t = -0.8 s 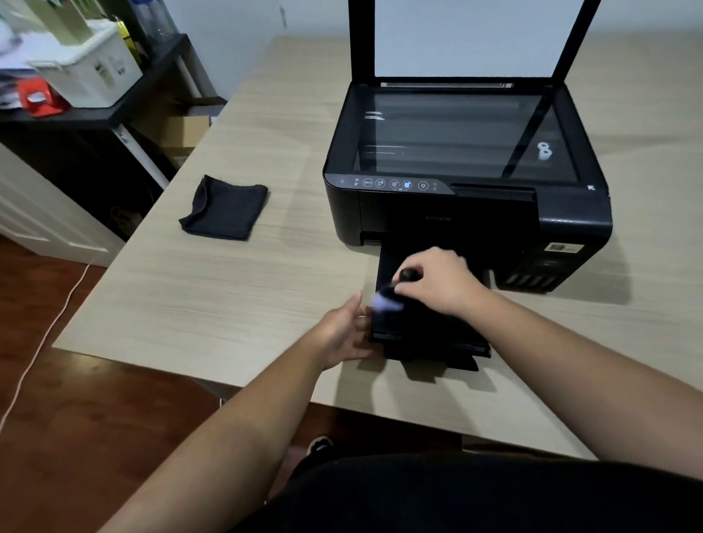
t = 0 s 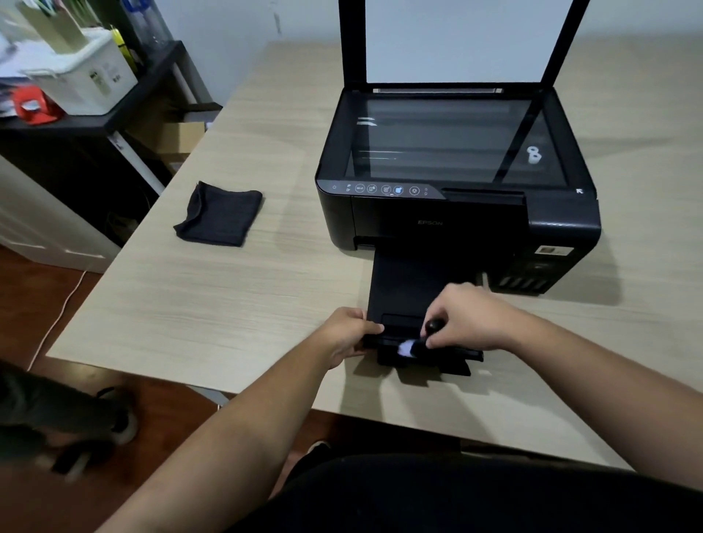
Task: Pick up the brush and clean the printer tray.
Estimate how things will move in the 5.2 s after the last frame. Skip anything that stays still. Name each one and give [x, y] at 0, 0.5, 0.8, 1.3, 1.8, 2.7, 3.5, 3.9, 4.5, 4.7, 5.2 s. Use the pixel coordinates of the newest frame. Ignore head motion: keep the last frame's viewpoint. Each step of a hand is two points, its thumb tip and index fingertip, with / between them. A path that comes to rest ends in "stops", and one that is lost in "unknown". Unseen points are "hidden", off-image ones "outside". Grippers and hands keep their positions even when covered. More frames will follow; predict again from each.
small black brush with pale purple bristles: [418, 345] [475, 331] [432, 330] [370, 307] [443, 291] [472, 299] [429, 330] [394, 353] [475, 335] [480, 357] [459, 324]
left hand: [381, 330]/[382, 326] [382, 328]/[385, 323] [380, 324]/[380, 325] [342, 293]/[373, 318] [389, 318]/[392, 321] [389, 321]/[393, 316] [388, 322]/[392, 319] [370, 320]/[387, 325] [381, 320]/[385, 322] stops
right hand: [424, 323]/[424, 320] [478, 316]/[494, 318] [445, 313]/[445, 312] [376, 297]/[383, 295] [445, 290]/[443, 287] [475, 295]/[483, 292] [443, 333]/[444, 335] [403, 341]/[408, 339] [480, 325]/[489, 328] [486, 347]/[503, 356] [466, 328]/[469, 336]

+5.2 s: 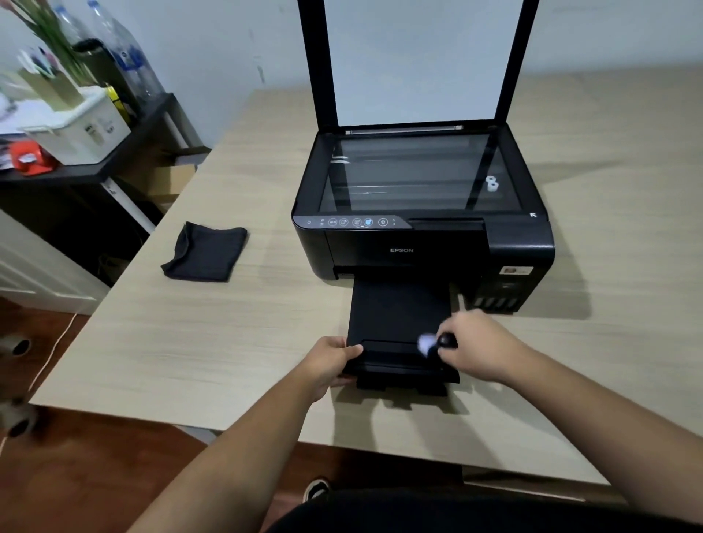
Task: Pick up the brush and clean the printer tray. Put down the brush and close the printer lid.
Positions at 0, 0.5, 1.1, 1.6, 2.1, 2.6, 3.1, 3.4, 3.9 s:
small black brush with pale purple bristles: [436, 344] [314, 320] [266, 246] [255, 252] [264, 249] stops
black printer lid with white underside: [416, 55] [416, 55] [416, 55] [416, 55] [416, 55] [416, 58] [417, 70] [417, 140] [411, 177]
left hand: [360, 346]/[366, 349] [261, 288]/[262, 291] [205, 283]/[204, 258] [200, 264]/[199, 250] [299, 92]/[287, 53] [365, 11]/outside [343, 30]/[336, 7] [336, 147]/[336, 152] [356, 219]/[343, 186]
right hand: [437, 348]/[442, 355] [305, 307]/[302, 307] [258, 244]/[252, 237] [237, 242]/[240, 237] [386, 33]/[388, 5] outside outside [477, 149]/[471, 144] [450, 224]/[454, 201]

